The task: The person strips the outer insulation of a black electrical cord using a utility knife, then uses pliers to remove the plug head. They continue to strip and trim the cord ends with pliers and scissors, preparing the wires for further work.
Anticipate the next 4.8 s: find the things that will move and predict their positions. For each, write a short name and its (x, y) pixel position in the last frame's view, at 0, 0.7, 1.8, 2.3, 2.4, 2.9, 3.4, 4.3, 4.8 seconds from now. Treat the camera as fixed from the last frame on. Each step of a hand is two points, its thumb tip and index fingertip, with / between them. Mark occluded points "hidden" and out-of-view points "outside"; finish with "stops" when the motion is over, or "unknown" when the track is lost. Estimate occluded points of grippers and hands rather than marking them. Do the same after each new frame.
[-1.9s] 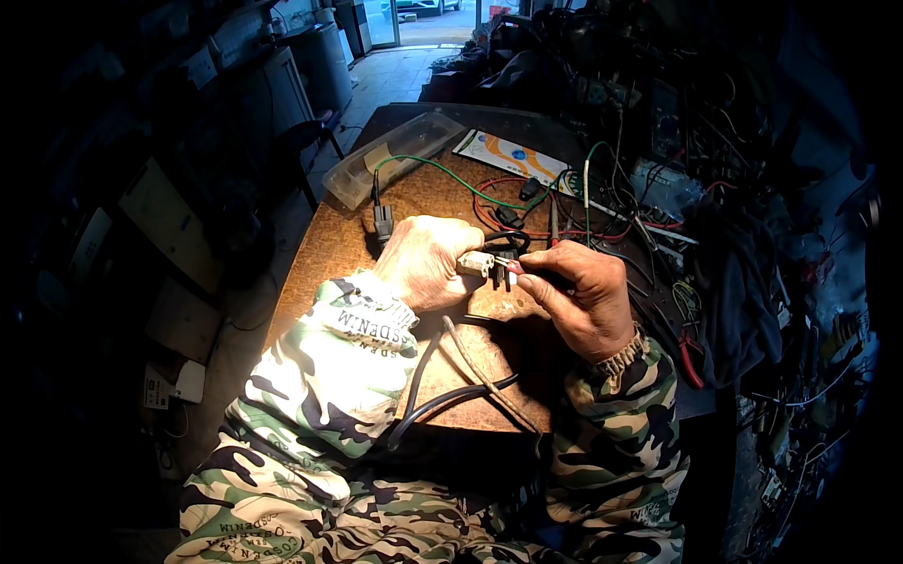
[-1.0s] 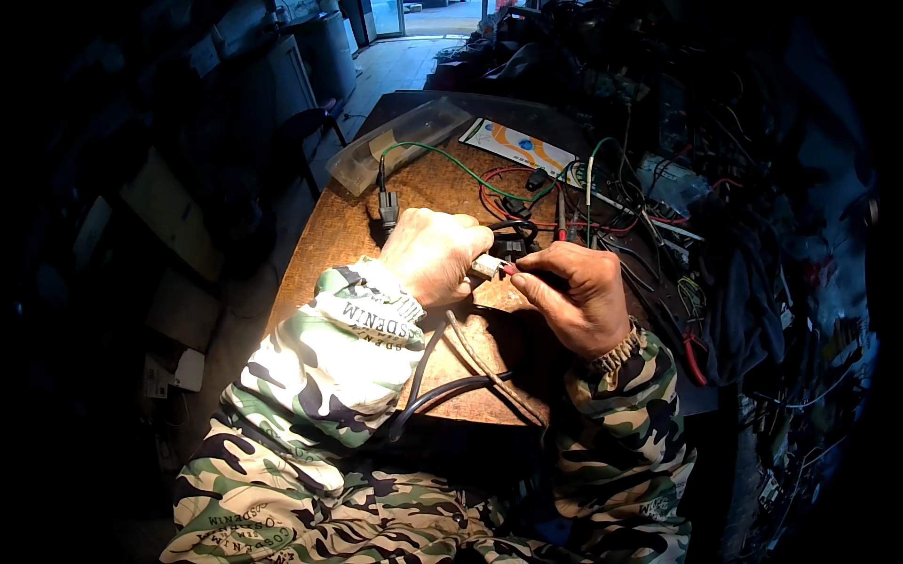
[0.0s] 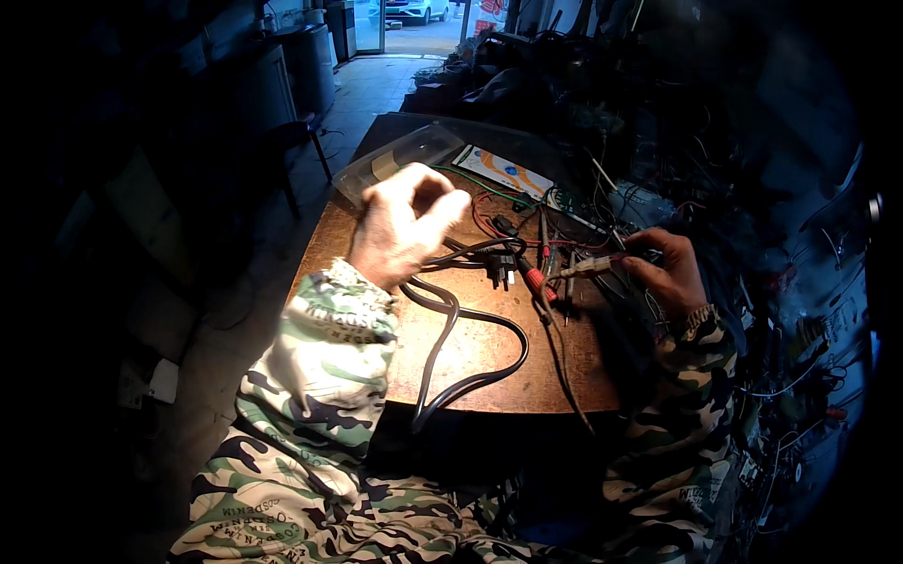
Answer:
black power cord: (451, 307) (461, 307) (436, 319) (416, 332) (414, 332) (412, 340) (414, 335) (457, 268) (468, 275)
grey cord with plug: (590, 265) hidden (634, 255) stops
red test lead with clip: (618, 257) (589, 229) stops
left hand: (463, 198)/(452, 195) (420, 250)/(392, 250) (406, 270)/(386, 264) (392, 277)/(378, 271) (392, 276)/(379, 272) (391, 277)/(377, 272) (393, 277)/(379, 272) (430, 222)/(405, 222) (437, 230)/(411, 234)
right hand: (626, 261)/(626, 250) (563, 246)/(565, 240) (658, 167)/(657, 160) (648, 163)/(644, 150) (648, 166)/(645, 155) (646, 159)/(652, 157) (647, 155)/(656, 157) (569, 231)/(573, 230) (553, 236)/(569, 244)

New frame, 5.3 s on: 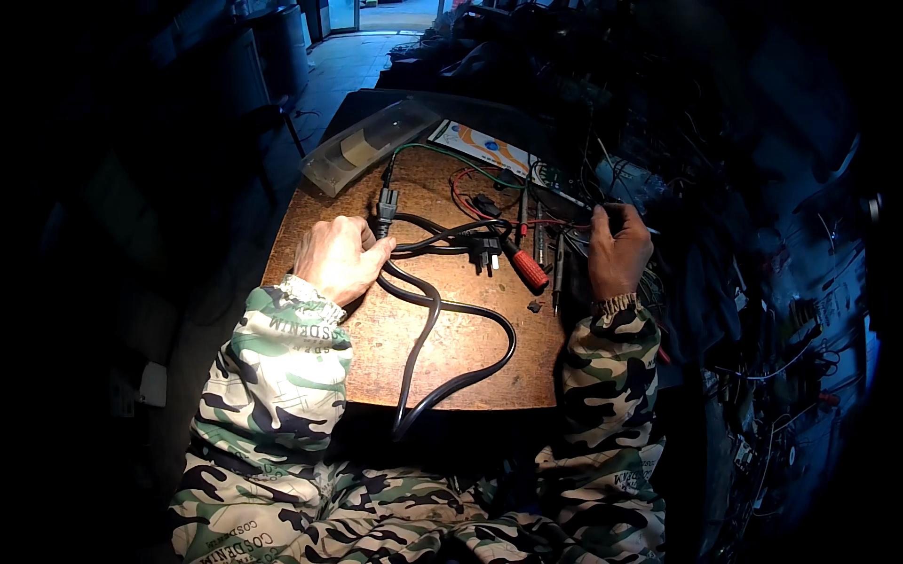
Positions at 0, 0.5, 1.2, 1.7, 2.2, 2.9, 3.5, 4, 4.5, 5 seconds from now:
black power cord: (432, 299) (404, 296) (414, 284) (412, 296) (399, 286) (414, 285) (387, 272) (372, 269) (338, 287) (394, 296)
grey cloth: (705, 282) (705, 282) (701, 257) (716, 237) (759, 329) stops
red wooden drawer: hidden hidden hidden hidden hidden hidden (549, 396) (552, 424) (552, 467) (566, 443)
left hand: (389, 241)/(363, 251) (384, 241)/(354, 250) (382, 232)/(353, 242) (371, 239)/(344, 251) (337, 231)/(309, 239) (370, 234)/(342, 244) (366, 222)/(336, 230) (354, 218)/(326, 232) (328, 227)/(310, 227) (362, 235)/(333, 250)
right hand: (601, 207)/(606, 211) (565, 233)/(572, 233) (688, 297)/(723, 285) (773, 227)/(775, 221) (711, 376)/(711, 367) (610, 392)/(605, 382) (620, 418)/(615, 406) (591, 472)/(587, 468) (529, 496)/(524, 486) (587, 463)/(586, 451)

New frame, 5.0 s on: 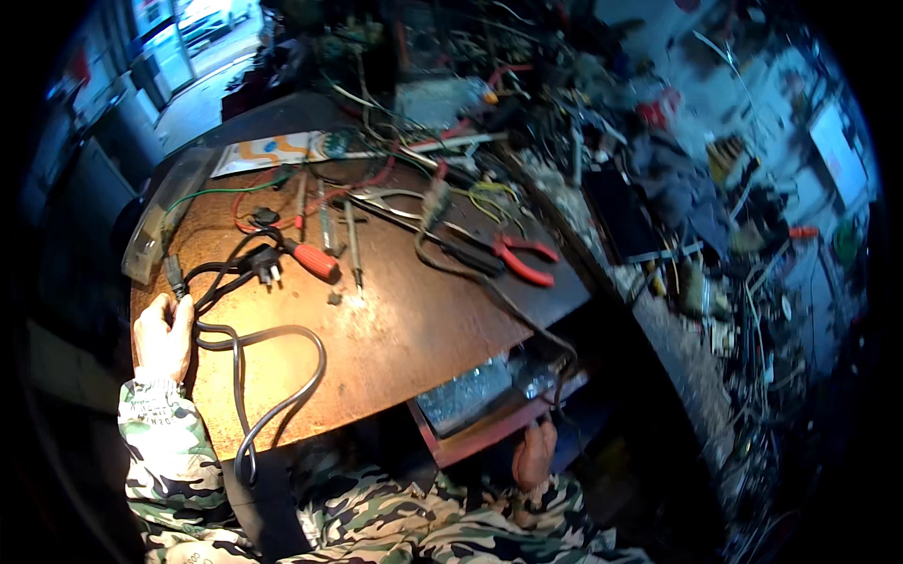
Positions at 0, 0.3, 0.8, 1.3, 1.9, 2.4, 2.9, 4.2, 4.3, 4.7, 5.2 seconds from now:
black power cord: (234, 340) (204, 341) (181, 343) (186, 365) (217, 351) (219, 348) (239, 335) (233, 334) (237, 331) (234, 340) (258, 346)
grey cloth: (674, 190) (674, 190) (674, 190) (674, 190) (674, 190) (674, 190) (674, 190) (819, 193) (817, 194) (713, 198) hidden
red wooden drawer: (494, 402) (475, 398) (474, 396) (487, 422) (457, 391) hidden hidden hidden hidden hidden hidden
left hand: (178, 304)/(167, 328) (160, 299)/(149, 324) (150, 297)/(143, 321) (149, 312)/(146, 336) (168, 312)/(157, 337) (179, 304)/(168, 323) (188, 301)/(179, 325) (181, 298)/(170, 323) (182, 299)/(170, 323) (182, 305)/(171, 329) (215, 305)/(200, 324)
right hand: (529, 414)/(522, 401) (514, 421)/(506, 411) (508, 427)/(503, 413) (513, 436)/(507, 427) (494, 384)/(488, 377) (463, 367)/(461, 360) (590, 306)/(596, 281) (857, 178)/(857, 174) (852, 174)/(852, 171) (740, 122)/(750, 118) (525, 106)/(532, 93)

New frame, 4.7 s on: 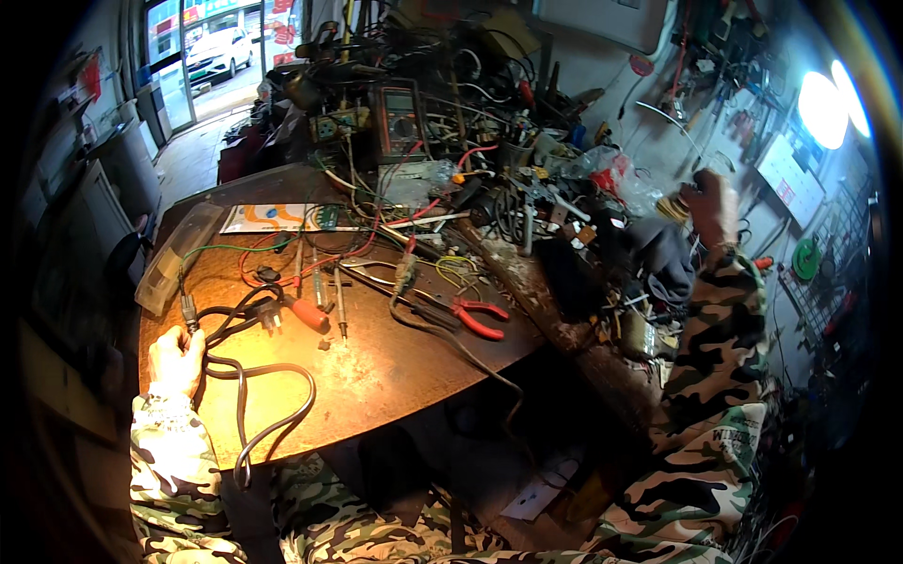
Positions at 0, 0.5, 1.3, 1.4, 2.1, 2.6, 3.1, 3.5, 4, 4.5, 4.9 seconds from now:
black power cord: (240, 371) (264, 377) (256, 374) (262, 371) (269, 360) (269, 362) (265, 364) (263, 379) stops
yellow voltage tester pen: hidden hidden hidden hidden (258, 311) (256, 321) (256, 297) stops
left hand: (197, 334)/(185, 353) (229, 339)/(213, 352) (214, 344)/(202, 363) (212, 341)/(203, 361) (198, 316)/(197, 326) (210, 319)/(201, 326) (214, 320)/(210, 316) (221, 337)/(220, 320) stops
right hand: (685, 184)/(696, 179) (500, 185)/(506, 174) (489, 147)/(497, 141) (502, 135)/(512, 127) (272, 297)/(273, 282) (263, 297)/(274, 296) (275, 276)/(278, 278) (281, 270)/(280, 268) (278, 275)/(277, 272) stops

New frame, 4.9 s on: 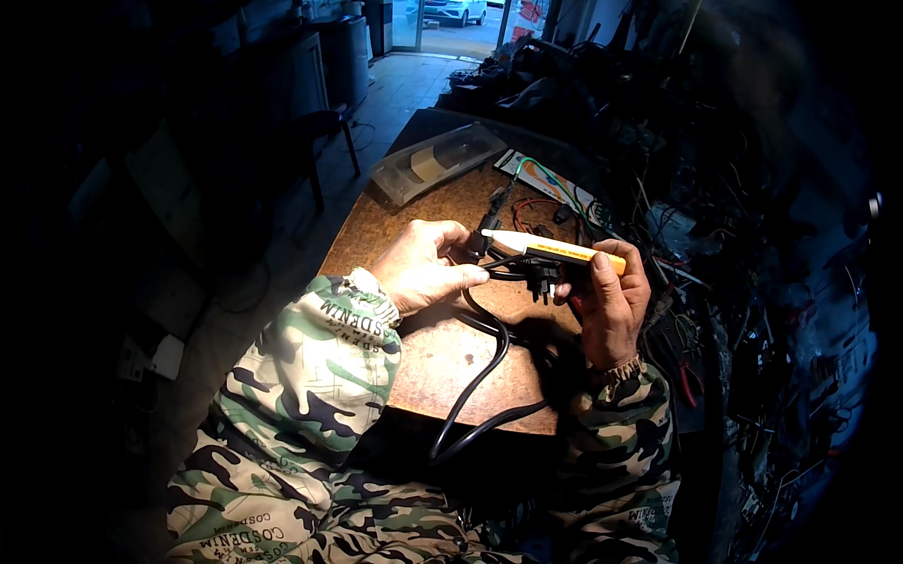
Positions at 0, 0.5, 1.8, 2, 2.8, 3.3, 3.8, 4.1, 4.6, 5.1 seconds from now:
yellow voltage tester pen: (555, 250) (549, 255) (552, 263) (559, 257) (553, 264) (548, 272) (541, 280) (535, 291) (655, 248) (637, 261)
left hand: (485, 274)/(480, 252) (483, 281)/(483, 252) (475, 232)/(480, 254) (477, 233)/(481, 255) (475, 233)/(480, 256) (477, 232)/(481, 256) (478, 229)/(479, 254) (475, 229)/(477, 254) stops
right hand: (601, 254)/(593, 246) (597, 257)/(590, 251) (603, 260)/(595, 251) (612, 257)/(604, 249) (609, 259)/(600, 252) (601, 265)/(594, 257) (596, 267)/(592, 260) (583, 274)/(580, 270) (674, 250)/(672, 250) (638, 263)/(654, 264)

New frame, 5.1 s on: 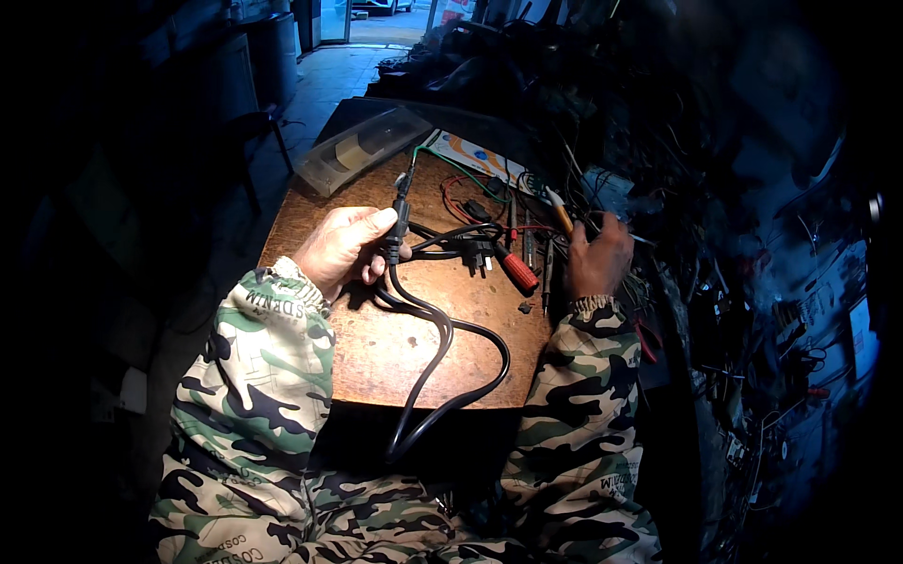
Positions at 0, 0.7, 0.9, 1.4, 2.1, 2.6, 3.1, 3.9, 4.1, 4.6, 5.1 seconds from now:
yellow voltage tester pen: (563, 216) (580, 250) stops
clear tester screwdriver: (529, 247) (544, 220) (564, 188) (471, 204) (471, 201) (471, 200) (474, 198) (471, 200) stops
left hand: (382, 206)/(387, 231) (388, 205)/(388, 234) (384, 209)/(387, 237) (389, 207)/(392, 236) (379, 208)/(386, 234) (376, 208)/(383, 232) (394, 233)/(396, 232) stops
right hand: (567, 220)/(584, 218) (564, 218)/(577, 227) (619, 183)/(603, 191) (524, 185)/(509, 194) (514, 189)/(501, 198) (515, 186)/(497, 197) (516, 187)/(507, 189) (514, 194)/(502, 192) (512, 194)/(498, 191) (510, 197)/(501, 194) (509, 202)/(499, 198)

